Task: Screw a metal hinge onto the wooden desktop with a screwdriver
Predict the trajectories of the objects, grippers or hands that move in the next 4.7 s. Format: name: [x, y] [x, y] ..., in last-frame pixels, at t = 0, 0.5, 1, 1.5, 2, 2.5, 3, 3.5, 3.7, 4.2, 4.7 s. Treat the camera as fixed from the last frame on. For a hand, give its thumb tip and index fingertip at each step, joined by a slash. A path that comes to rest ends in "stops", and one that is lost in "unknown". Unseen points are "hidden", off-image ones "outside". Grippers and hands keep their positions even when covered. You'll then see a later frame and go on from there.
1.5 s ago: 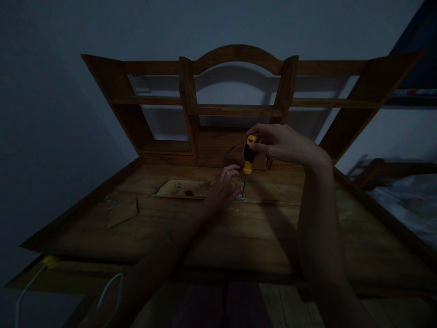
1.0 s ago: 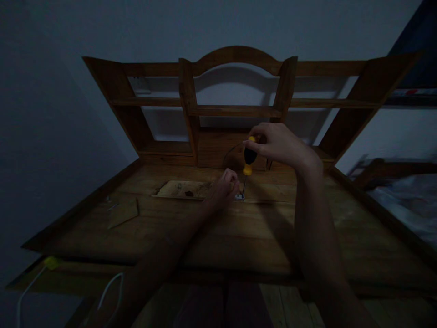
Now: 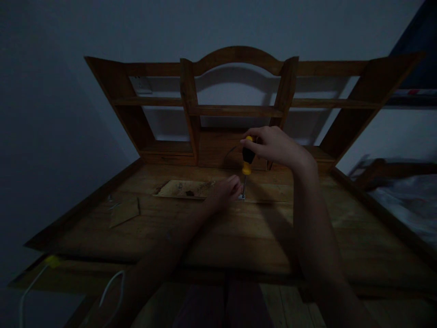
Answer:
right hand: [242, 142]/[242, 146] [240, 143]/[248, 148] [243, 148]/[241, 146] [252, 150]/[241, 144] [247, 144]/[248, 143] [249, 141]/[248, 142] [247, 141]/[245, 141] [249, 141]/[246, 140] [253, 144]/[245, 136] [250, 145]/[248, 143] [249, 146]/[246, 140]

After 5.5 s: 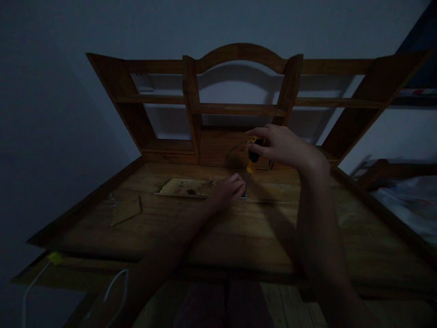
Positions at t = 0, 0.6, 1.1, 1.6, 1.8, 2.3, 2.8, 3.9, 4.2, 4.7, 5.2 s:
right hand: [250, 145]/[246, 139] [252, 147]/[246, 136] [253, 146]/[247, 136] [249, 146]/[246, 139] [250, 146]/[247, 141] [247, 144]/[244, 142] [249, 148]/[247, 141] [248, 149]/[248, 147] [246, 149]/[250, 147] [246, 146]/[251, 146] [250, 151]/[243, 135]

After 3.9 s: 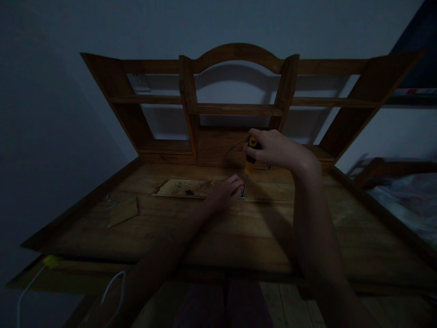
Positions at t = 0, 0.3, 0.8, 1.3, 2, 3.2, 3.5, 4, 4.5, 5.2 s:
right hand: [246, 149]/[245, 147] [243, 149]/[248, 147] [244, 146]/[248, 145] [247, 151]/[241, 135] [248, 144]/[245, 143] [244, 145]/[247, 148] [247, 148]/[242, 146] [246, 147]/[244, 145] stops

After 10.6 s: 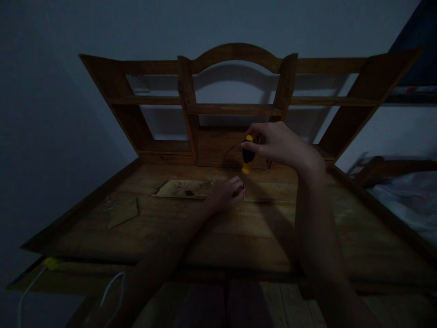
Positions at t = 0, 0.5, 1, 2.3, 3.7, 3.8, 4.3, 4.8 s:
left hand: [244, 191]/[241, 194] [243, 191]/[240, 193] [244, 191]/[240, 194] [244, 191]/[240, 194] [246, 199]/[242, 194] stops
right hand: [244, 145]/[246, 143] [248, 144]/[243, 141] [248, 144]/[242, 141] [246, 145]/[242, 142] [248, 151]/[241, 135] [246, 150]/[243, 141] [243, 149]/[241, 138] [246, 150]/[241, 129]

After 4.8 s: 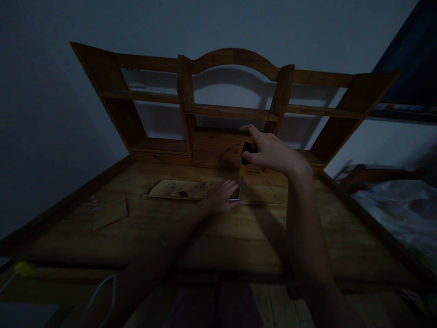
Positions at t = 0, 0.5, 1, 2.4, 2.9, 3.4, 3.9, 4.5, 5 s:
right hand: [243, 154]/[239, 132] [246, 152]/[242, 144] [241, 151]/[242, 145] [242, 152]/[240, 145] [244, 153]/[239, 144] [240, 149]/[244, 149] [241, 149]/[239, 142] [241, 149]/[239, 142] [240, 146]/[238, 145]

